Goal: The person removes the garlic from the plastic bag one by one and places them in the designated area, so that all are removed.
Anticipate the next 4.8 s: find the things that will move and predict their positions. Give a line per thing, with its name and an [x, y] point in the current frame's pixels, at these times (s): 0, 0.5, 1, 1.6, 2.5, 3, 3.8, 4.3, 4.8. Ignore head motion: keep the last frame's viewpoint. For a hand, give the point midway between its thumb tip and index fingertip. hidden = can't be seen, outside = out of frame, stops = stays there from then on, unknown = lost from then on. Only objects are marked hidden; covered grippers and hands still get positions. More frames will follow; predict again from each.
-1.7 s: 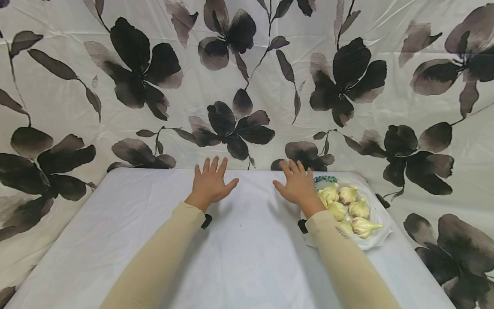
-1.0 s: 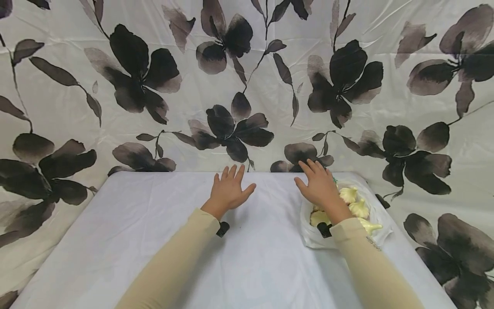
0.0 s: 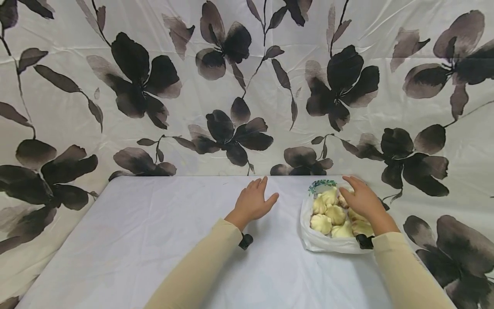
white plastic bag of garlic: [340, 216] [340, 216] [340, 216] [340, 216] [341, 217] [339, 218] [315, 222] [295, 225] [277, 226]
garlic bulb: [360, 229] [360, 229] [360, 229] [360, 229] [362, 231] [359, 232] [335, 237] [315, 241] [297, 242]
garlic bulb: [355, 214] [355, 214] [355, 214] [355, 214] [358, 214] [356, 214] [335, 219] [317, 222] [301, 224]
left hand: [264, 185] [266, 187] [275, 193] [289, 200] [297, 207] [293, 208] [270, 209] [249, 211] [230, 212]
right hand: [332, 181] [344, 186] [355, 190] [366, 198] [367, 206] [365, 209] [341, 212] [323, 214] [307, 215]

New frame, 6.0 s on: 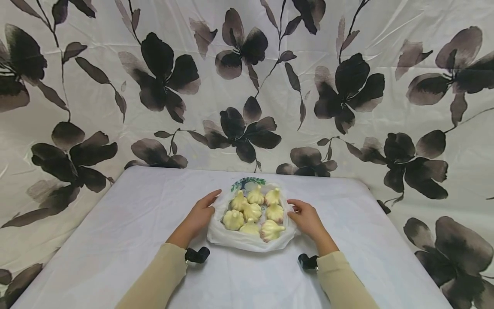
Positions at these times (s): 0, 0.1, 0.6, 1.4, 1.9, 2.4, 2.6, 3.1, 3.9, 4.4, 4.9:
garlic bulb: [270, 231] [268, 231] [268, 231] [265, 228] [266, 228] [266, 228] [266, 228] [264, 227] [268, 221] [285, 214] [302, 208]
right hand: [280, 206] [279, 206] [280, 207] [279, 204] [279, 207] [269, 219] [267, 222] [260, 220] [263, 211] [280, 201] [300, 195]

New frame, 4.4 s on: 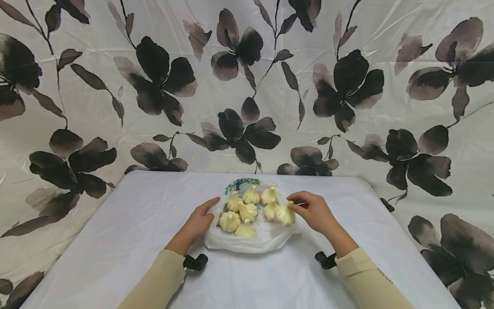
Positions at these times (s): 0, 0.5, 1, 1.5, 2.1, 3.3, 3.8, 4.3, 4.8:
garlic bulb: [285, 215] [302, 209] [313, 203] [330, 202] [345, 201] [367, 209] [373, 211] stops
right hand: [280, 202] [300, 195] [312, 190] [328, 190] [343, 190] [363, 198] [370, 200] [369, 203] [366, 204]

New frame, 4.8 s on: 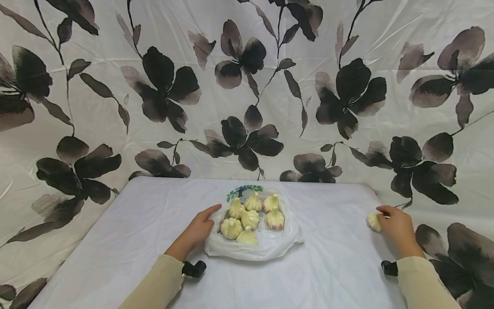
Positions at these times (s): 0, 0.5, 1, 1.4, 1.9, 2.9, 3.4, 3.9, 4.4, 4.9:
right hand: [370, 211] [361, 209] [342, 204] [326, 203] [309, 203] [277, 203] [267, 206] [264, 210] [265, 209] [267, 205]

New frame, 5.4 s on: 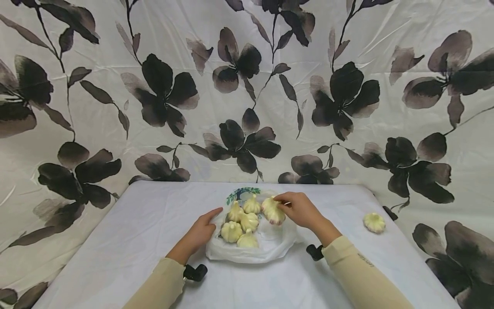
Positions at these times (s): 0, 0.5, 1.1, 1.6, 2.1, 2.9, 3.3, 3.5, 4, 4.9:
garlic bulb: [276, 214] [285, 210] [299, 207] [309, 205] [320, 205] [333, 206] [341, 207] [344, 207] [351, 208] [356, 215]
right hand: [268, 203] [279, 198] [293, 194] [304, 194] [315, 194] [329, 196] [336, 196] [339, 196] [346, 198] [350, 204]

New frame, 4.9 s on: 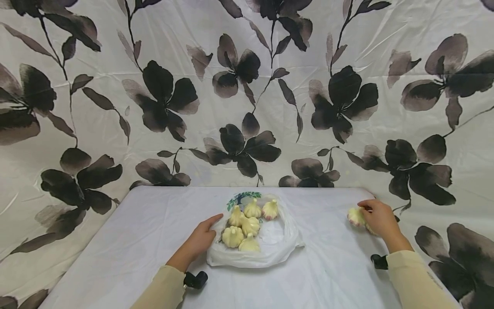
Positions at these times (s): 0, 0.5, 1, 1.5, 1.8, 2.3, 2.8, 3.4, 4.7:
right hand: [350, 207] [348, 208] [346, 207] [345, 206] [342, 204] [330, 200] [312, 197] [294, 195] [269, 197]

